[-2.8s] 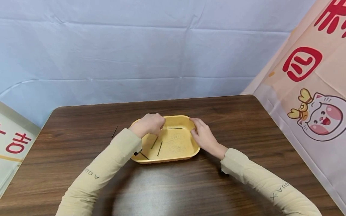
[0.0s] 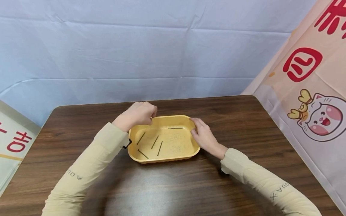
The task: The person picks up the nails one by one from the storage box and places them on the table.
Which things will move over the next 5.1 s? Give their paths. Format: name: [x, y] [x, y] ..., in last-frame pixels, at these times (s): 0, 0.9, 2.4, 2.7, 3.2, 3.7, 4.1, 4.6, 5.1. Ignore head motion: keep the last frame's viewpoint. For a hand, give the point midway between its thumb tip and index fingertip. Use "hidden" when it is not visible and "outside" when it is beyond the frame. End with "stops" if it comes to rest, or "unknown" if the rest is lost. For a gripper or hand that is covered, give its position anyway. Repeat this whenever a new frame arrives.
dark metal nail: hidden hidden [125, 115] [119, 116] [112, 118] [109, 120] hidden hidden hidden
left hand: [154, 119] [146, 117] [127, 116] [122, 117] [116, 119] [113, 121] [111, 123] [108, 127] [108, 129]

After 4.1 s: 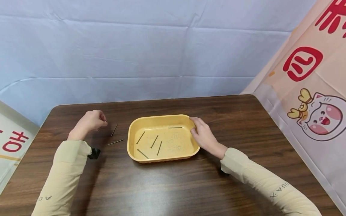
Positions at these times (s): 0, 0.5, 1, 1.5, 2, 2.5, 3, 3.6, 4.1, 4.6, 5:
left hand: [110, 123] [107, 126] [107, 128] [107, 130] [106, 129] [106, 126] [109, 121] [113, 118] [117, 114] [122, 112] [125, 111]

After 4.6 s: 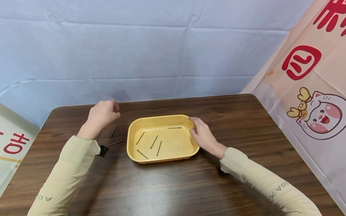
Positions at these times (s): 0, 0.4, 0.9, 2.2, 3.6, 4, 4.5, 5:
left hand: [122, 113] [124, 112] [128, 111] [141, 109] [155, 111] [161, 115] [165, 119] [166, 122]

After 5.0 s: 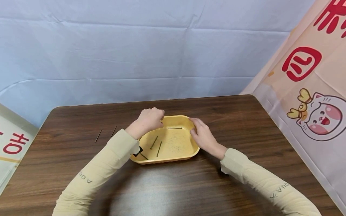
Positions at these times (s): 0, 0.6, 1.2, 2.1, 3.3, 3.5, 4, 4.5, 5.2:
left hand: [166, 122] [165, 125] [163, 130] [163, 134] [162, 135] [161, 134] [161, 135] [162, 135] [164, 133]

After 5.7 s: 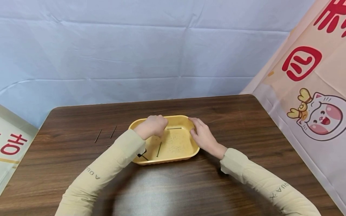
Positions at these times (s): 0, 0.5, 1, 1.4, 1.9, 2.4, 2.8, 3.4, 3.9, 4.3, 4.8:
left hand: [164, 132] [164, 128] [163, 126] [162, 123] [160, 120] [153, 117] [149, 117] [142, 118] [136, 118] [131, 120] [127, 122]

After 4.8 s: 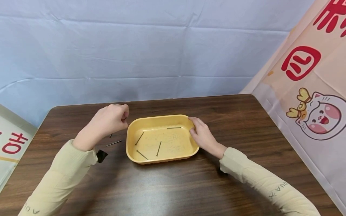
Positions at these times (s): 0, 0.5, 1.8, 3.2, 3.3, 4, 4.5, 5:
left hand: [127, 120] [122, 122] [113, 130] [109, 140] [109, 141] [107, 144] [106, 145] [108, 141]

